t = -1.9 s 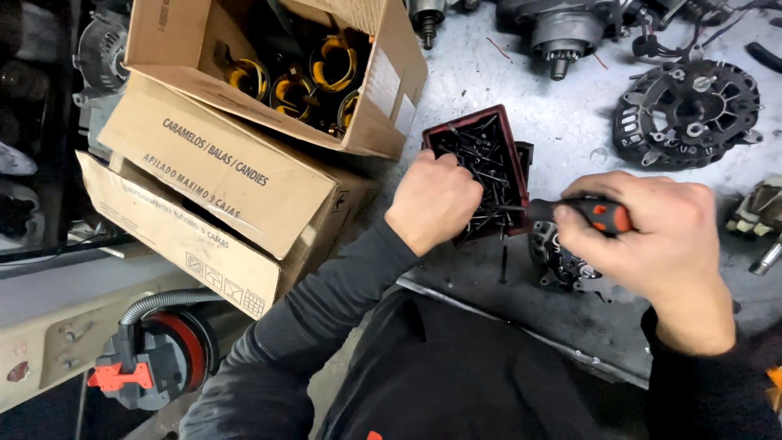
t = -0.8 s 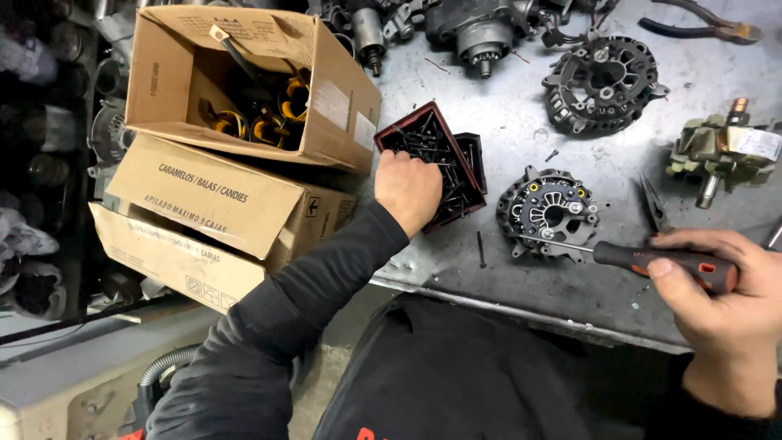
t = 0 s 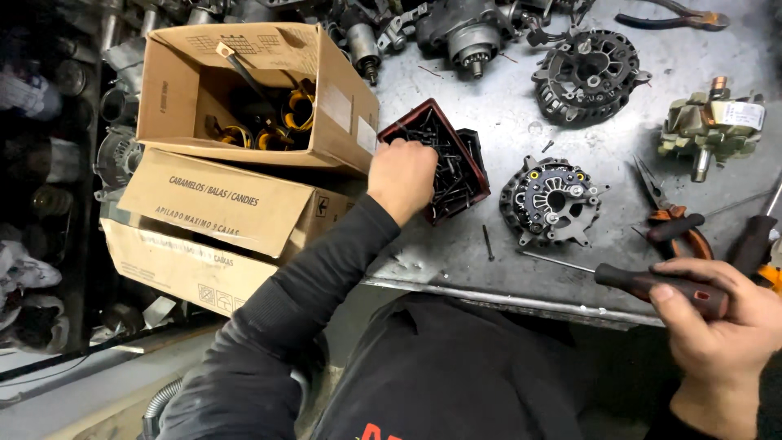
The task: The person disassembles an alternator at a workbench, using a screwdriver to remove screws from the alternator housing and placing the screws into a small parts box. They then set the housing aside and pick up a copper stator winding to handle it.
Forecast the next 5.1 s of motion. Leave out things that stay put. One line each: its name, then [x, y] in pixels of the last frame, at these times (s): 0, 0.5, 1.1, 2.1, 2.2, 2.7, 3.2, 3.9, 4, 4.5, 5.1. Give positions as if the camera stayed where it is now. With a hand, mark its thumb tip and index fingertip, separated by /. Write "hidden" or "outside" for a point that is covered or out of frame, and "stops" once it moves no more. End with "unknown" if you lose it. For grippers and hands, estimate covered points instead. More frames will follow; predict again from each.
black and red screwdriver: [631, 281] [567, 253] [667, 266] [633, 240] [629, 240] [604, 227] [604, 227] [596, 228] [590, 234] [593, 231] [597, 229]
alternator housing with rectifier: [551, 203] [551, 203] [551, 203] [575, 208] [575, 207] [577, 205] [585, 212] [584, 209] [587, 208] [579, 204] [579, 204]
left hand: [421, 177]/[421, 173] [457, 215]/[445, 180] [519, 240]/[529, 208] [535, 271]/[552, 224] [536, 271]/[552, 223] [553, 261]/[575, 203] [550, 264]/[583, 208] [556, 263]/[584, 207] [556, 262]/[585, 206] [579, 250]/[585, 216] [579, 246]/[594, 225]
right hand: [654, 283]/[664, 271] [585, 264]/[599, 247] [685, 270]/[706, 262] [623, 227]/[647, 222] [617, 229]/[640, 221] [579, 249]/[636, 230] [599, 238]/[650, 232] [589, 252]/[643, 230] [585, 255]/[634, 232] [575, 251]/[637, 245] [583, 249]/[633, 242]

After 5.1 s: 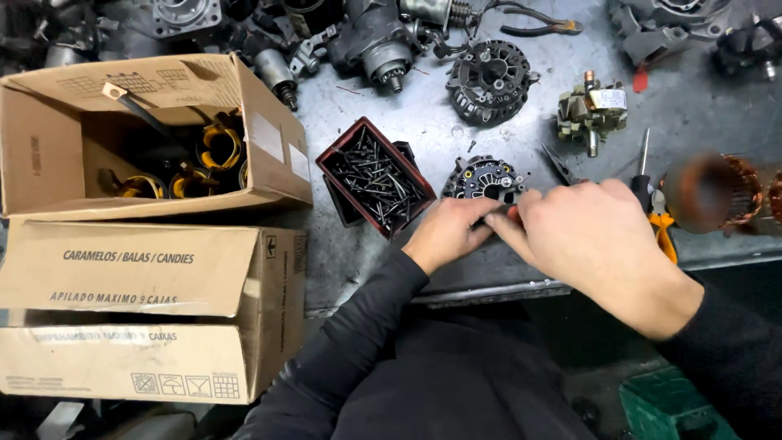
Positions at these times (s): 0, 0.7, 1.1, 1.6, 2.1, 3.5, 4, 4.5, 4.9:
left hand: [492, 231]/[500, 211] [485, 232]/[496, 213] [498, 234]/[499, 204] [501, 240]/[506, 212] [497, 236]/[507, 210] [511, 242]/[499, 219] [490, 246]/[484, 205] [477, 257]/[479, 190] [473, 253]/[477, 196]
right hand: [502, 233]/[536, 218] [502, 235]/[537, 217] [513, 234]/[537, 219] [510, 237]/[534, 227] [502, 238]/[533, 215] [518, 234]/[527, 213] [531, 230]/[530, 211] [515, 232]/[515, 216] [505, 227]/[505, 216]

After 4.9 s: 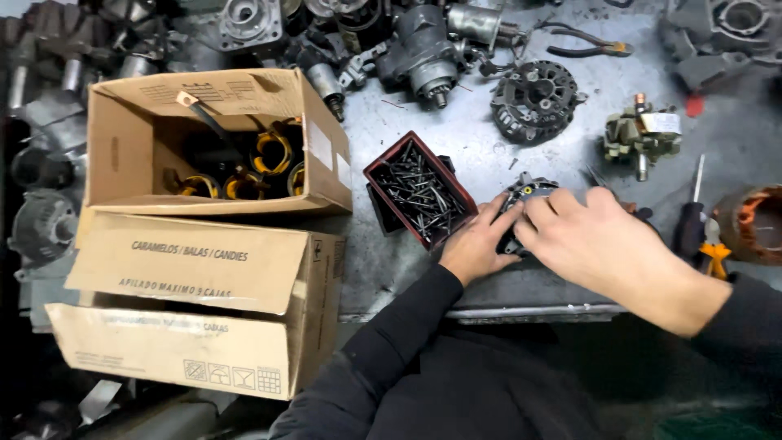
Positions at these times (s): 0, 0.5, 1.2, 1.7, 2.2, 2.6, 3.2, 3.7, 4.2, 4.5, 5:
black and red screwdriver: [545, 223] [546, 230] [520, 245] [434, 214] [468, 212] [438, 223] [426, 205] [424, 197] [433, 233] [455, 224] [438, 225]
red parts box of screws: [420, 189] [420, 189] [420, 189] [377, 182] [377, 178] [380, 178] [380, 178] [384, 178] [392, 180] stops
alternator housing with rectifier: [530, 213] [508, 216] stops
left hand: [515, 261]/[521, 202] [506, 284]/[500, 230] [410, 217]/[396, 173] [396, 210]/[373, 146] [367, 177]/[370, 153] [369, 176]/[371, 160] [372, 181]/[372, 150] [379, 186]/[375, 174] [378, 186]/[375, 162] [377, 193]/[378, 180] [379, 191]/[373, 182]
right hand: [553, 232]/[554, 221] [546, 248]/[578, 232] [523, 258]/[540, 231] [438, 227]/[447, 208] [468, 226]/[483, 209] [439, 238]/[451, 223] [421, 217]/[433, 207] [422, 213]/[435, 199] [431, 248]/[438, 229] [451, 234]/[461, 220] [433, 233]/[441, 220]

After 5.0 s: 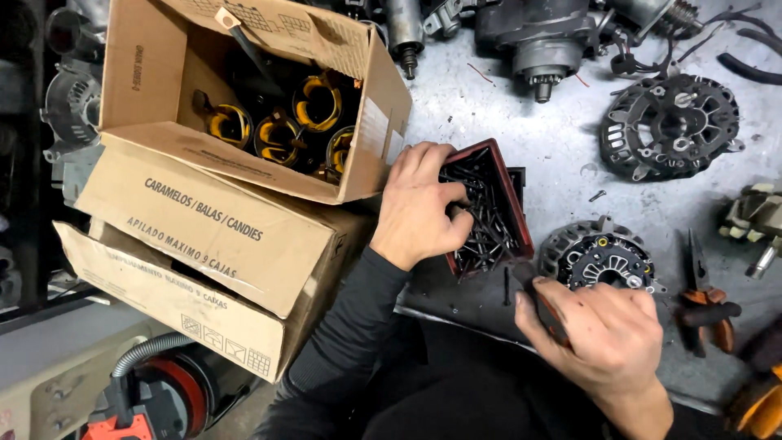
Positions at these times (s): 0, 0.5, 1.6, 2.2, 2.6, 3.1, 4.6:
black and red screwdriver: [532, 287] [531, 289] [548, 285] [561, 296] [721, 330] outside hidden
red parts box of screws: [484, 208] [483, 210] [483, 210] [483, 210] [483, 210] [483, 210] [529, 306]
alternator housing with rectifier: [598, 264] [598, 264] [598, 264] [598, 264] [598, 264] [598, 264] [780, 400]
left hand: [463, 214]/[458, 200] [471, 204]/[475, 184] [469, 195]/[483, 187] [475, 208]/[487, 198] [480, 273]/[481, 257] [477, 279]/[431, 229] [491, 333]/[502, 302]
right hand: [522, 293]/[539, 285] [521, 299]/[540, 290] [536, 292]/[558, 287] [553, 305]/[576, 296] [762, 370]/[761, 360] outside outside

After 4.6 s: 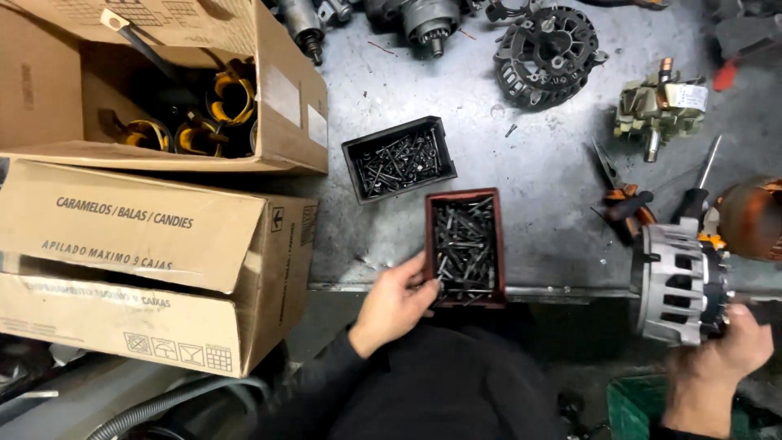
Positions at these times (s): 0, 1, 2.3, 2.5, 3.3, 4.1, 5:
black and red screwdriver: hidden [732, 225] [681, 246] [572, 244] [535, 214] [442, 138] [438, 144]
red parts box of screws: [466, 248] [527, 220] [425, 246] [380, 216] [360, 149] [373, 137] [377, 137]
alternator housing with rectifier: [678, 284] [677, 206] [594, 235] [515, 239] [502, 236] stops
left hand: [437, 283]/[442, 253] [464, 236]/[459, 223] [391, 267]/[393, 249] [349, 244]/[346, 222] [353, 176]/[338, 145] [389, 175]/[373, 162] [378, 135]/[379, 130]
right hand: [727, 311]/[719, 297] [744, 231]/[701, 228] [639, 241]/[654, 243] [533, 244]/[566, 231] [496, 223]/[529, 210] [414, 172]/[448, 165] [415, 172]/[446, 165]

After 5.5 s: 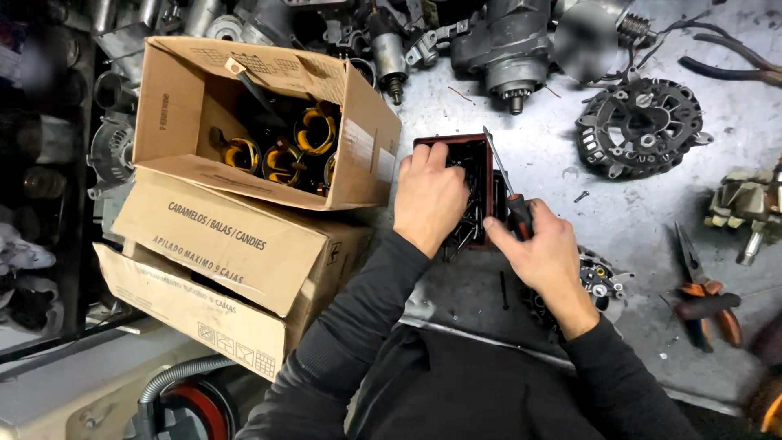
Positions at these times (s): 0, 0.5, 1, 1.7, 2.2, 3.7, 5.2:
black and red screwdriver: [514, 202] [517, 205] [562, 276] outside [751, 314] [739, 338] [678, 300]
red parts box of screws: [457, 192] [452, 196] [464, 240] stops
alternator housing with rectifier: [577, 288] [577, 288] [577, 288] [577, 288] [577, 288] [596, 315] [588, 310]
small screw: hidden hidden [480, 262] [667, 349] [651, 306] [626, 298] hidden
left hand: [461, 187]/[456, 185] [445, 193]/[440, 186] [467, 266]/[475, 261] [530, 319]/[543, 316] [525, 322]/[531, 318] [602, 313]/[612, 275] [641, 300]/[645, 284]
right hand: [489, 223]/[519, 224] [497, 227]/[523, 229] [500, 284]/[527, 290] [685, 363]/[719, 364] [680, 316]/[706, 314] [727, 335]/outside [686, 317]/[734, 300]

